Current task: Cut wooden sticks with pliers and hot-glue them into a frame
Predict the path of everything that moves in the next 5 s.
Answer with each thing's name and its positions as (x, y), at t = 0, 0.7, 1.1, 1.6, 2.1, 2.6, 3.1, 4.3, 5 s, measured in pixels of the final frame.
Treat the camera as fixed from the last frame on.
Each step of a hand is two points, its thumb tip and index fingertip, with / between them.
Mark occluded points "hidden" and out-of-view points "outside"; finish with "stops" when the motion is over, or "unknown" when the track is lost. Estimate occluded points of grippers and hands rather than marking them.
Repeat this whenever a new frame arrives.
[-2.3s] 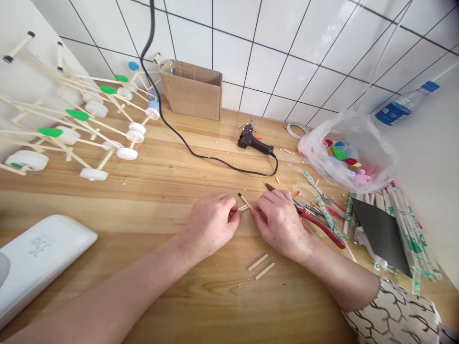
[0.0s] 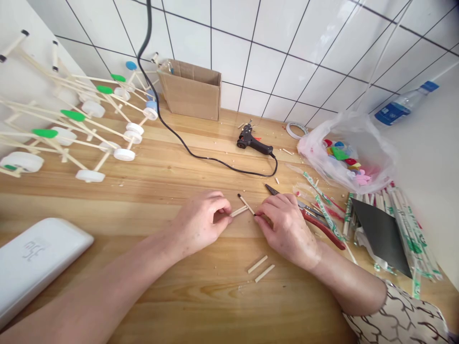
right hand: (258, 215)/(258, 220) (259, 215)/(258, 220) (258, 217)/(256, 224) (260, 215)/(257, 220) (259, 221)/(241, 212) stops

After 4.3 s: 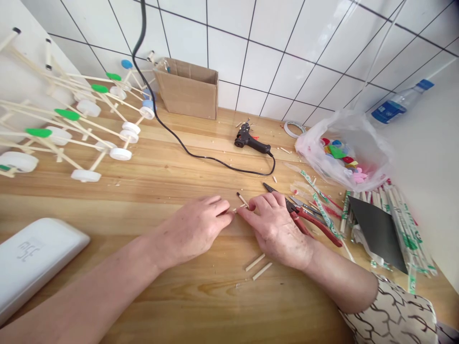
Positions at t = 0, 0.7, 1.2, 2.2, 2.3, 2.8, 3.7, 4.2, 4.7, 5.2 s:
right hand: (255, 218)/(237, 212) (255, 220)/(237, 212) (256, 220)/(237, 214) (256, 219)/(236, 211) (256, 219)/(236, 211) (254, 215)/(236, 213) (256, 211)/(249, 214) (261, 207)/(257, 207) (275, 216)/(282, 226) (275, 241)/(282, 252)

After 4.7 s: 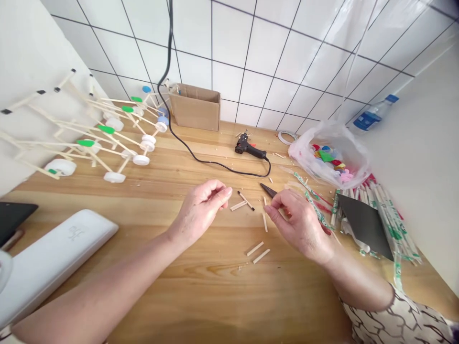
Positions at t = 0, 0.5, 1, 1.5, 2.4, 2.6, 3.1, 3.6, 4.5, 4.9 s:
short wooden stick: (255, 248) (255, 248) (258, 247) (255, 250) (255, 250) (255, 250) (255, 258) (253, 253) (270, 233) (264, 239)
short wooden stick: (261, 256) (261, 256) (261, 256) (261, 256) (261, 256) (261, 256) (257, 260) (256, 255) (272, 236) (267, 241)
left hand: (231, 190)/(226, 203) (252, 222)/(234, 247) (249, 246)/(235, 259) (238, 225)/(227, 239) (234, 226)/(224, 240) (234, 233)/(226, 244) (240, 243)/(221, 257) (232, 244)/(225, 255) (232, 241)/(225, 252) (234, 237)/(216, 252)
right hand: (269, 205)/(275, 213) (270, 227)/(276, 235) (272, 219)/(276, 228) (271, 220)/(276, 228) (267, 224)/(270, 230) (267, 238)/(265, 241) (263, 255)/(265, 260) (266, 253)/(266, 260) (271, 234)/(272, 240) (265, 243)/(266, 246)

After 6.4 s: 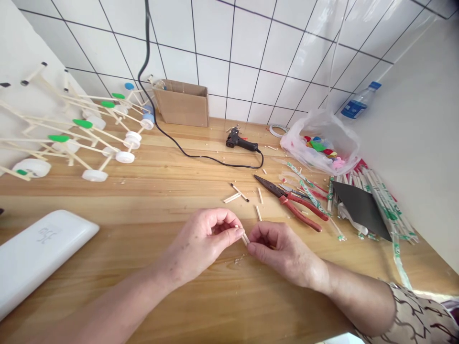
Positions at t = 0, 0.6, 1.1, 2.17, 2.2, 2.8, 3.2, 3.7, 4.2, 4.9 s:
short wooden stick: (243, 237) (228, 229) (205, 210) hidden hidden (206, 212) (207, 206) (213, 199) (221, 198) hidden
short wooden stick: (246, 239) (240, 231) (225, 213) (224, 203) (224, 203) (224, 204) (224, 204) (220, 207) (222, 199) hidden
left hand: (244, 229)/(240, 241) (231, 218)/(222, 227) (208, 201)/(203, 203) (217, 203)/(221, 209) (217, 203)/(221, 210) (204, 198)/(201, 203) (205, 206)/(201, 214) (210, 200)/(212, 203) (226, 204)/(226, 209) (227, 213)/(228, 221)
right hand: (246, 247)/(253, 254) (245, 242)/(242, 233) (236, 219)/(231, 223) (230, 212)/(231, 215) (230, 211)/(231, 215) (246, 194)/(247, 200) (239, 210)/(237, 214) (230, 210)/(231, 214) (227, 205)/(228, 212) (225, 209)/(227, 211)

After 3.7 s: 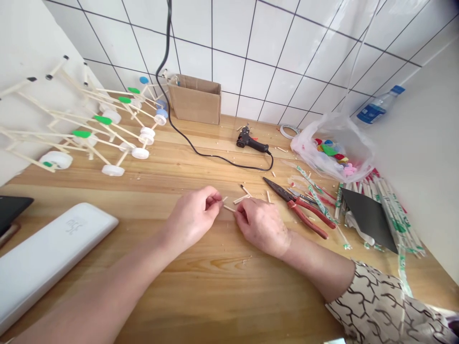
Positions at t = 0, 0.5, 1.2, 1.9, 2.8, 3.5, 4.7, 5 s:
short wooden stick: (223, 201) (231, 201) hidden hidden hidden (242, 211) (236, 218) (236, 217)
short wooden stick: (229, 208) (233, 202) hidden hidden hidden (244, 210) (239, 219) (239, 218)
left hand: (221, 202)/(222, 204) (238, 208)/(236, 212) (238, 216)/(238, 224) (228, 220)/(236, 225) (233, 212)/(240, 217) (240, 219)/(242, 227) (237, 224)/(237, 229) (237, 218)/(235, 224)
right hand: (239, 212)/(239, 216) (238, 208)/(238, 215) (236, 212)/(237, 214) (240, 221)/(237, 226) (244, 216)/(238, 218) (237, 216)/(242, 214) stops

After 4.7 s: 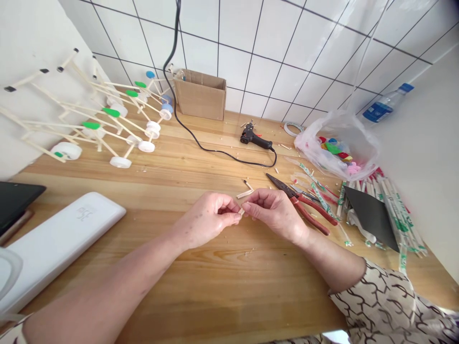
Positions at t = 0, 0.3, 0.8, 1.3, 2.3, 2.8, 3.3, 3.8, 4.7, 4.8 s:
short wooden stick: (240, 211) (240, 210) (236, 218) (228, 207) (231, 209) stops
short wooden stick: (242, 212) (243, 211) (237, 210) (237, 201) stops
left hand: (240, 217)/(240, 222) (240, 211)/(238, 217) (230, 210)/(235, 210) (219, 202)/(225, 206) (229, 197)/(233, 202) (229, 198)/(234, 201) (228, 198)/(233, 201) stops
right hand: (239, 207)/(243, 210) (242, 207)/(246, 210) (245, 218)/(247, 225) (242, 207)/(246, 216) (242, 205)/(246, 212) (242, 205)/(246, 211) (244, 208)/(248, 213) (244, 207)/(245, 212) stops

